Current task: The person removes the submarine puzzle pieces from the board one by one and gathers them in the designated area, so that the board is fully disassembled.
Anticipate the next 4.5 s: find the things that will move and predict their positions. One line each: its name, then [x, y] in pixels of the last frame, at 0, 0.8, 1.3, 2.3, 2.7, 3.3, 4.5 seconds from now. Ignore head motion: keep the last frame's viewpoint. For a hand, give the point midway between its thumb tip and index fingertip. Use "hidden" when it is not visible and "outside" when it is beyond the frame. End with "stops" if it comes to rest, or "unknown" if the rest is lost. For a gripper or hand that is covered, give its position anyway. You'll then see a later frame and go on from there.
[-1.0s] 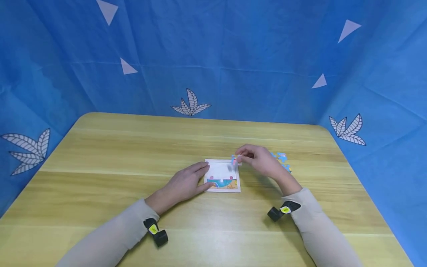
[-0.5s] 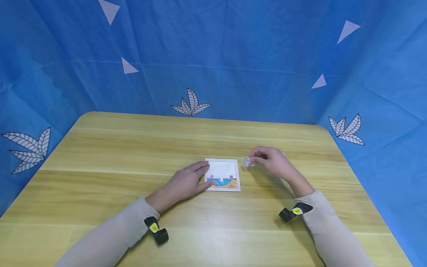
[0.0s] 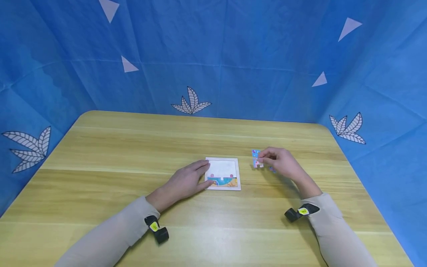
right hand: [259, 159] [261, 163] [261, 163] [244, 168] [235, 175] [231, 181] [230, 180]

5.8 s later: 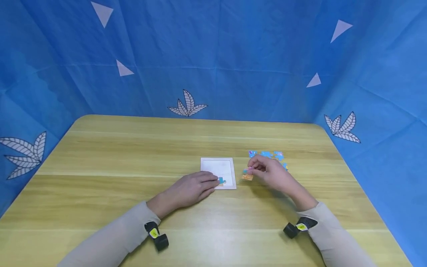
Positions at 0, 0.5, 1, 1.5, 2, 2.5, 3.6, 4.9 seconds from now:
orange corner puzzle piece: [248, 175] [269, 176] [286, 179] [293, 183] [290, 183] [289, 183] hidden [289, 183]
right hand: [249, 170] [268, 170] [283, 171] [291, 175] [287, 176] [288, 177] [259, 171] [219, 182]

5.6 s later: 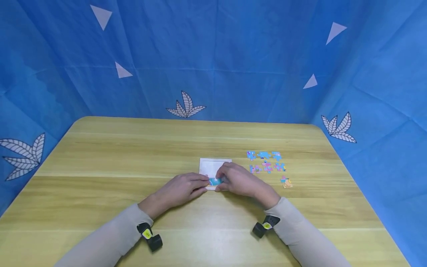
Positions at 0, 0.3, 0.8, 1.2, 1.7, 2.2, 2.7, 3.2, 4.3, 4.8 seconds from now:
blue edge puzzle piece: [216, 182] [216, 182] [216, 181] [215, 181] [218, 176] [227, 175] [243, 175] [260, 174] [271, 181] [271, 182]
right hand: [218, 184] [218, 184] [218, 180] [218, 179] [220, 173] [229, 172] [244, 172] [261, 170] [272, 177] [272, 178]

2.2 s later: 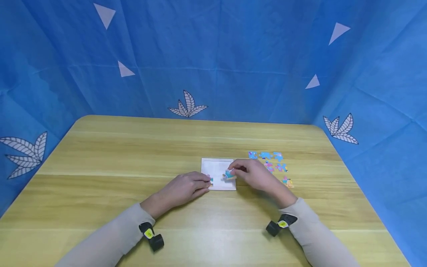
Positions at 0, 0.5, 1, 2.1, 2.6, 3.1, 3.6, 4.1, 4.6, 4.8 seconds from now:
blue edge puzzle piece: [229, 175] [245, 175] [262, 175] [273, 181] stops
right hand: [231, 172] [246, 172] [263, 170] [273, 177] [273, 178] [273, 178] [267, 176] [251, 175] [230, 175] [222, 174]

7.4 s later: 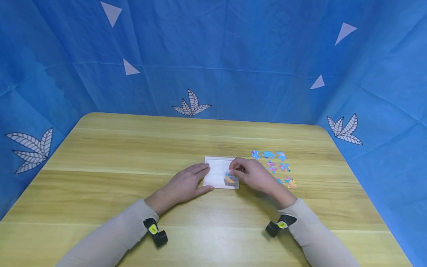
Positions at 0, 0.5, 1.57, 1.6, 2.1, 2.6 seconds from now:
blue and sandy corner puzzle piece: [230, 178] [243, 179] [261, 180] [261, 180] [261, 180] hidden
right hand: [231, 171] [243, 172] [259, 173] stops

